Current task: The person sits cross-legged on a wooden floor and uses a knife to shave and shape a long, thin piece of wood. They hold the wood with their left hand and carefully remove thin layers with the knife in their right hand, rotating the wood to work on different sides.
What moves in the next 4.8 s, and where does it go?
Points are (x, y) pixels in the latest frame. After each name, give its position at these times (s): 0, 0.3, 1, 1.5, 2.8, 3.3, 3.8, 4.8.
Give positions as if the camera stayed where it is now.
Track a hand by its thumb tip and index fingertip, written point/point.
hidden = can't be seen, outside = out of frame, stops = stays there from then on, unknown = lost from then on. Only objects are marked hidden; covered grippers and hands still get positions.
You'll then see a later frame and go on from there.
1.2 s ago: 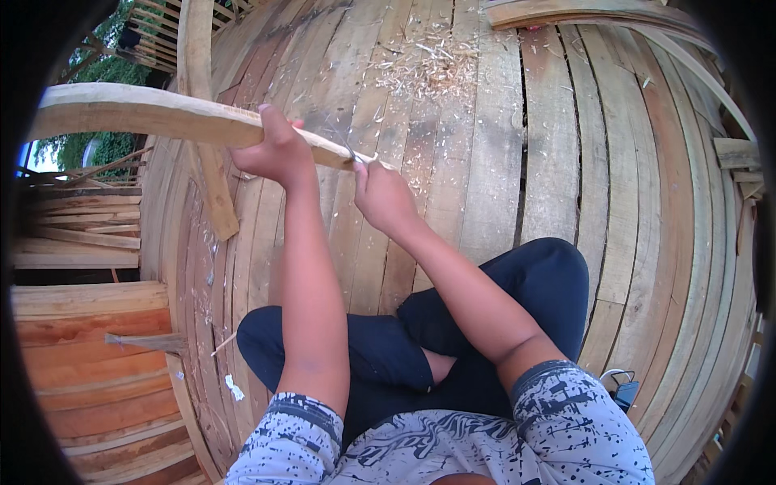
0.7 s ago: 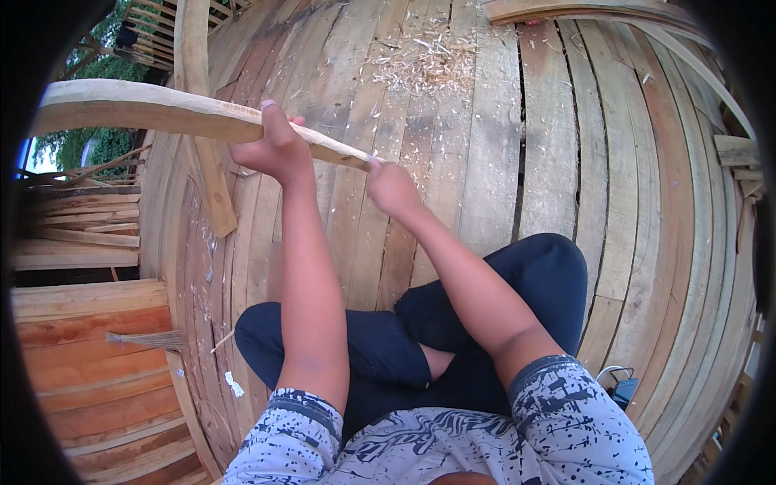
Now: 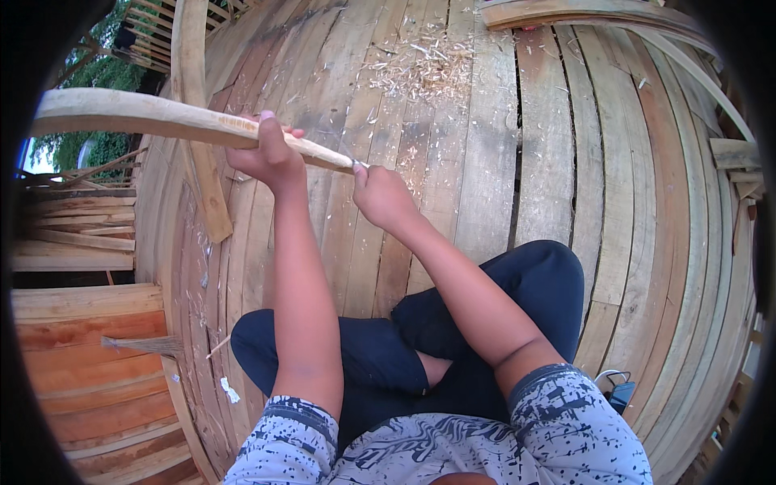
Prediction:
long curved piece of wood: (221, 129) (225, 119) (221, 125) (216, 132) (225, 139) (223, 160) (210, 154) (226, 142)
small knife: (352, 159) (373, 160) (381, 162) (367, 148) (372, 169) (379, 176) (355, 170) (372, 166)
left hand: (268, 111)/(259, 116) (268, 100)/(256, 107) (260, 103)/(246, 117) (259, 114)/(246, 121) (277, 125)/(262, 132) (276, 142)/(260, 147) (262, 138)/(252, 149) (266, 117)/(259, 126)
right hand: (371, 171)/(378, 189) (375, 168)/(379, 190) (381, 165)/(384, 186) (376, 167)/(382, 187) (376, 179)/(384, 199) (380, 180)/(390, 199) (360, 176)/(375, 194) (375, 166)/(380, 188)

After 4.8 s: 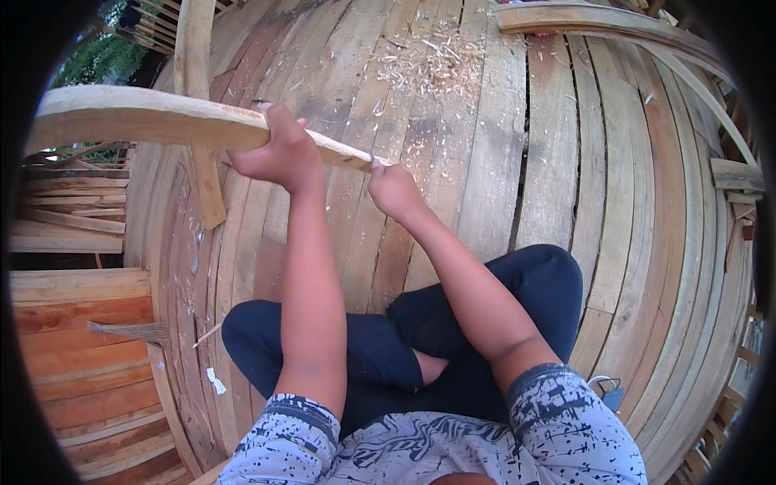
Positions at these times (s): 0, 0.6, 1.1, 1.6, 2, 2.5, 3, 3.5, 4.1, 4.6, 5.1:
long curved piece of wood: (226, 126) (211, 129) (212, 120) (217, 133) (239, 127) (243, 76) (223, 116) (221, 143) (190, 205) (190, 196) (190, 181)
small knife: (372, 159) (340, 145) (341, 138) (327, 140) (385, 148) (402, 170) (366, 179) (368, 186) (320, 191) (354, 188) (365, 186)
left hand: (270, 101)/(261, 110) (256, 99)/(242, 109) (273, 103)/(277, 114) (275, 111)/(279, 120) (309, 120)/(313, 117) (297, 107)/(297, 77) (283, 114)/(275, 117) (276, 135)/(270, 147) (231, 176)/(232, 181) (231, 170)/(232, 179) (235, 165)/(236, 176)
right hand: (375, 159)/(378, 182) (353, 159)/(359, 181) (352, 149)/(360, 176) (343, 150)/(354, 173) (390, 157)/(395, 180) (397, 177)/(404, 188) (369, 185)/(371, 203) (371, 191)/(373, 211) (330, 196)/(343, 216) (351, 200)/(352, 211) (368, 198)/(367, 206)

